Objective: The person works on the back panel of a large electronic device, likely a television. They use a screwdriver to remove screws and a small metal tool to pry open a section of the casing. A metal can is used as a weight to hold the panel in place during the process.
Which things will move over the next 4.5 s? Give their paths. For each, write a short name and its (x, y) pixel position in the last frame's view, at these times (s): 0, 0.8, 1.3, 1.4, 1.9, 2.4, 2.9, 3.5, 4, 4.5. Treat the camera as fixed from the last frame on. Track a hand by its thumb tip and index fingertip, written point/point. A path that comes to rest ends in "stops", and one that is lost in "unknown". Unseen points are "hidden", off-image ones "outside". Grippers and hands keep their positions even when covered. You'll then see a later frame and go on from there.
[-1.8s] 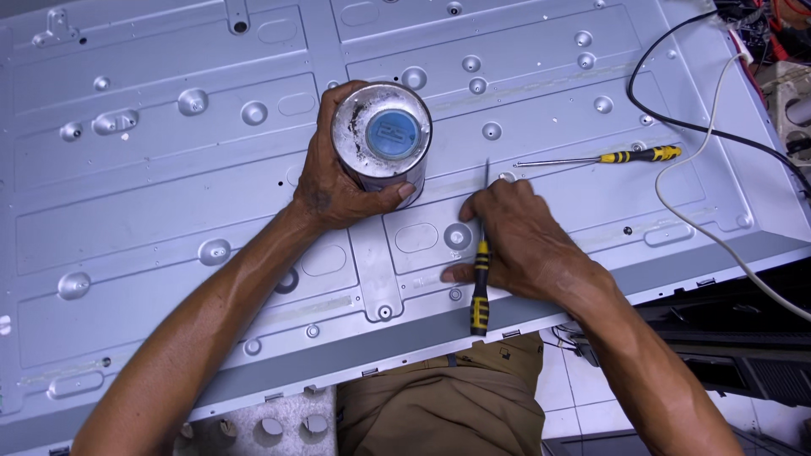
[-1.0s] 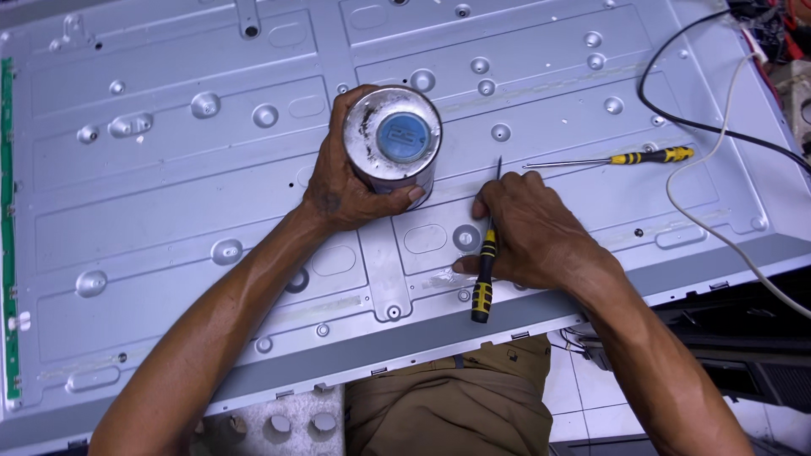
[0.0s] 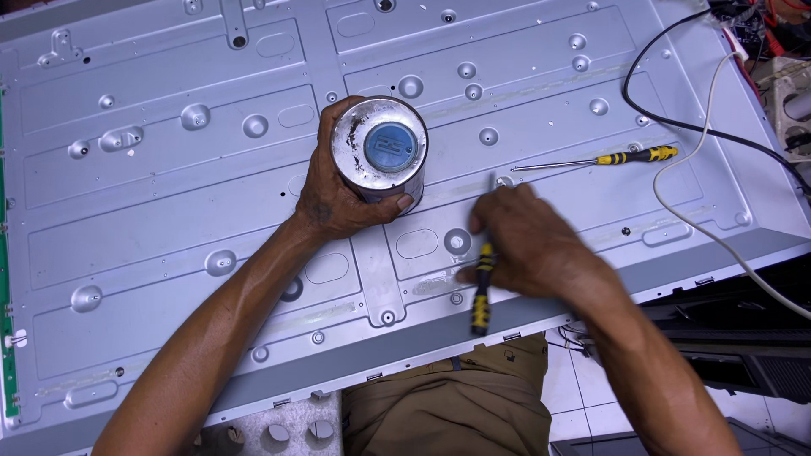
metal can with blue cap: (380, 155) (378, 164) (373, 163) (375, 160) (376, 162) (377, 163) (378, 163) (381, 156) (416, 125) (420, 120)
large black and yellow screwdriver: (485, 256) (508, 249) (540, 245) (564, 233) (577, 175) (515, 209) (526, 217) (563, 175) (604, 196) hidden
left hand: (414, 201)/(373, 102) (408, 205)/(366, 105) (401, 205)/(359, 112) (401, 204)/(361, 112) (410, 202)/(369, 112) (416, 204)/(375, 111) (414, 204)/(375, 111) (414, 195)/(369, 94) (451, 164)/(397, 63) (490, 259)/(463, 190)
right hand: (470, 286)/(480, 236) (488, 279)/(512, 227) (526, 271)/(547, 223) (550, 256)/(568, 212) (583, 176)/(588, 150) (524, 188)/(515, 182) (522, 194)/(518, 187) (579, 148)/(551, 127) (567, 167)/(548, 125) (553, 218)/(524, 199)

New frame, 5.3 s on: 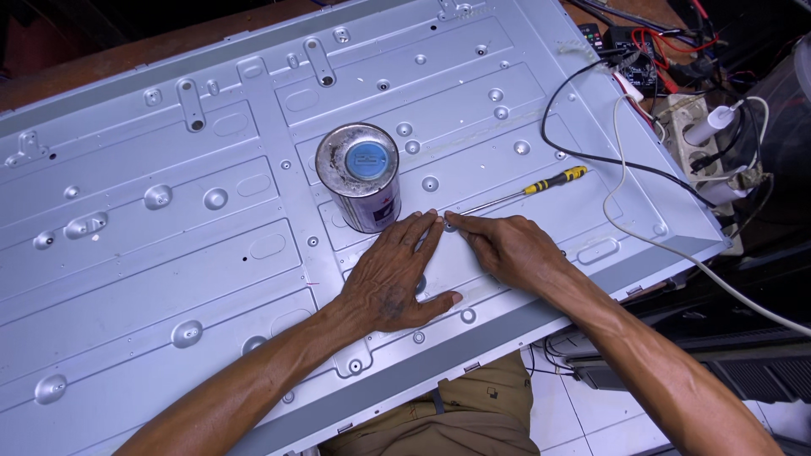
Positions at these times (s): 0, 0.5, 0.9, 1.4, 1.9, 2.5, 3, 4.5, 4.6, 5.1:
large black and yellow screwdriver: hidden hidden hidden (532, 215) (525, 208) (517, 201) (508, 265) (515, 242) stops
left hand: (456, 295)/(441, 224) (455, 299)/(443, 232) (457, 298)/(443, 230) (455, 301)/(441, 231) (458, 299)/(441, 228) (457, 301)/(440, 227) (462, 300)/(440, 225) (464, 246)/(419, 229) stops
right hand: (475, 238)/(453, 223) (473, 243)/(451, 225) (470, 237)/(448, 221) (483, 223)/(465, 225) (471, 248)/(445, 224) (463, 217)/(455, 211) (466, 250)/(443, 216) (449, 228)/(450, 221) stops

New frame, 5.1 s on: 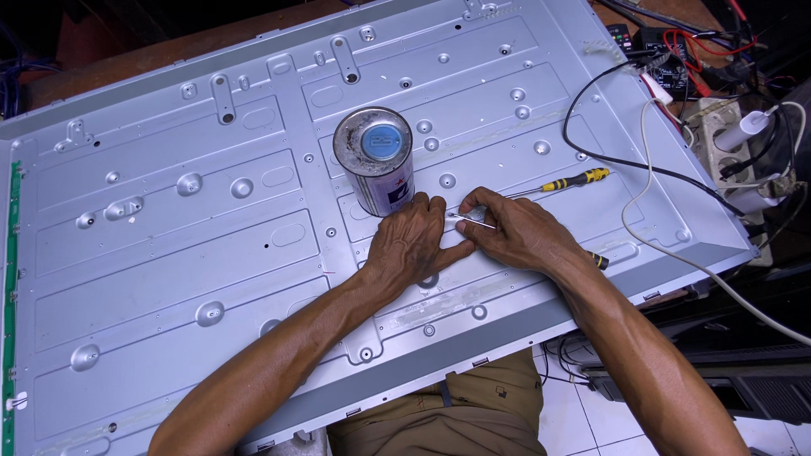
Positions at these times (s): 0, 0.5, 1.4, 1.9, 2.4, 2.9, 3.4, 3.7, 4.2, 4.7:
large black and yellow screwdriver: (530, 239) (581, 219) (520, 227) (505, 229) (506, 229) (558, 232) (551, 208) (575, 208) (579, 202) (601, 199)
thin yellow and black screwdriver: (544, 187) (546, 188) (490, 159) stops
translucent adhesive tape strip: hidden hidden hidden hidden hidden (467, 228) (475, 225) (488, 221) (494, 212) (501, 208)
left hand: (477, 242)/(434, 220) (480, 246)/(436, 220) (467, 230)/(438, 220) (457, 248)/(430, 220) (456, 266)/(421, 249) (447, 236)/(436, 256) (456, 224)/(454, 255) (446, 223)/(451, 250) (442, 217)/(450, 245) (435, 218)/(442, 247)
right hand: (462, 225)/(466, 214) (532, 212)/(516, 194) (456, 213)/(456, 209) (450, 230)/(462, 230) (443, 250)/(468, 232) (488, 237)/(484, 215) (485, 230)/(518, 218) (506, 221)/(514, 204) (514, 201)/(541, 204) (535, 193)/(550, 192)

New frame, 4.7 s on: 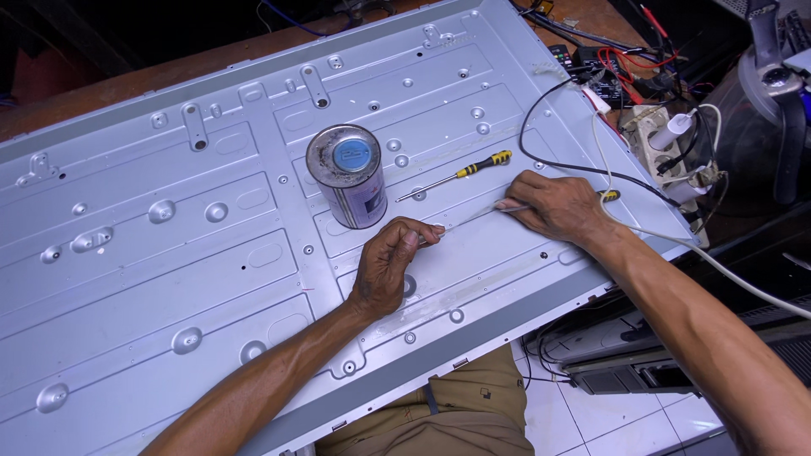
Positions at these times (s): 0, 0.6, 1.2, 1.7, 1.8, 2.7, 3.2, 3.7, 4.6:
large black and yellow screwdriver: (558, 204) (558, 199) (566, 200) (573, 198) (576, 194) (586, 213) (566, 298) (644, 276) (513, 288)
translucent adhesive tape strip: (469, 218) (469, 220) (470, 215) (478, 239) (479, 234) (485, 236) (481, 287) hidden hidden
left hand: (407, 230)/(416, 257) (407, 233)/(426, 241) (409, 241)/(427, 247) (459, 392)/(466, 297) (457, 384)/(468, 295) (470, 383)/(468, 284) (492, 312)/(486, 258) (597, 358)/(585, 352) (338, 323)/(344, 303)
right hand: (499, 202)/(512, 200) (502, 207)/(520, 199) (514, 195)/(531, 190) (509, 201)/(535, 186) (513, 195)/(538, 187) (514, 202)/(540, 214) (501, 300)/(490, 276) (553, 267)/(575, 242) (469, 300)/(458, 286)

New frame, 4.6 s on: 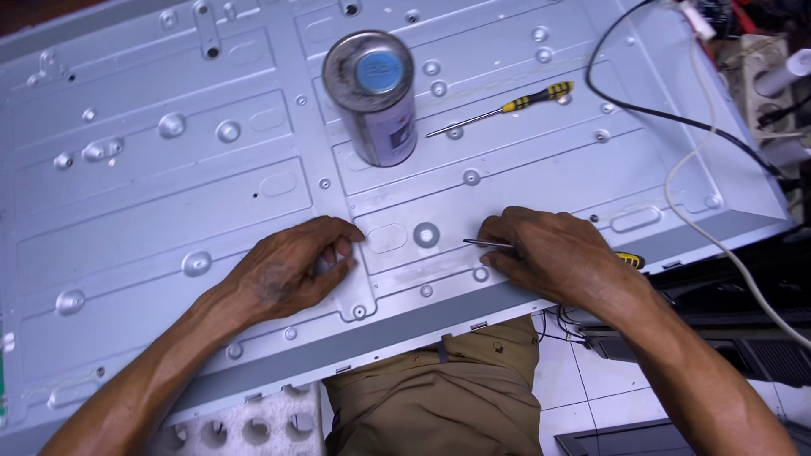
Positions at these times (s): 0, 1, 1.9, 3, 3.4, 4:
metal can with blue cap: (373, 98) (373, 98) (389, 109) (349, 219) (343, 204) (294, 150)
large black and yellow screwdriver: (555, 252) (503, 258) (532, 196) stops
left hand: (350, 263)/(358, 243) (378, 274)/(379, 267) (416, 156)/(362, 48) (372, 235)/(394, 240) (352, 239)/(325, 165) (343, 201)/(204, 97)
right hand: (499, 258)/(489, 240) (435, 268)/(437, 257) (504, 184)/(485, 151) (427, 325)/(416, 307) (427, 334)/(408, 302) (415, 337)/(388, 290)

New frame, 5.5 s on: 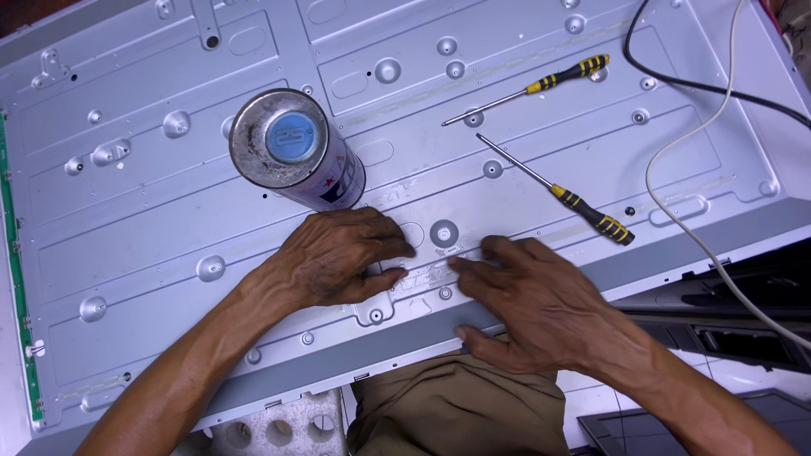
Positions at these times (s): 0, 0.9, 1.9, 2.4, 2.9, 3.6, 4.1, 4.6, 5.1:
large black and yellow screwdriver: (556, 191) (556, 191) (556, 191) (579, 178) (567, 127) (567, 127) (572, 112) (572, 143) (500, 241)
left hand: (401, 273)/(409, 253) (384, 271)/(408, 249) (392, 268)/(412, 248) (400, 265)/(417, 246) (381, 291)/(402, 262) (384, 288)/(397, 262) (388, 270)/(368, 278) (388, 261)/(373, 272) (381, 292)/(390, 263)
right hand: (457, 335)/(459, 285) (461, 352)/(484, 273) (473, 318)/(535, 255) (532, 292)/(601, 252) (430, 356)/(430, 279) (437, 341)/(435, 245) (527, 162)/(526, 113) (515, 130)/(524, 124) (452, 262)/(439, 260)

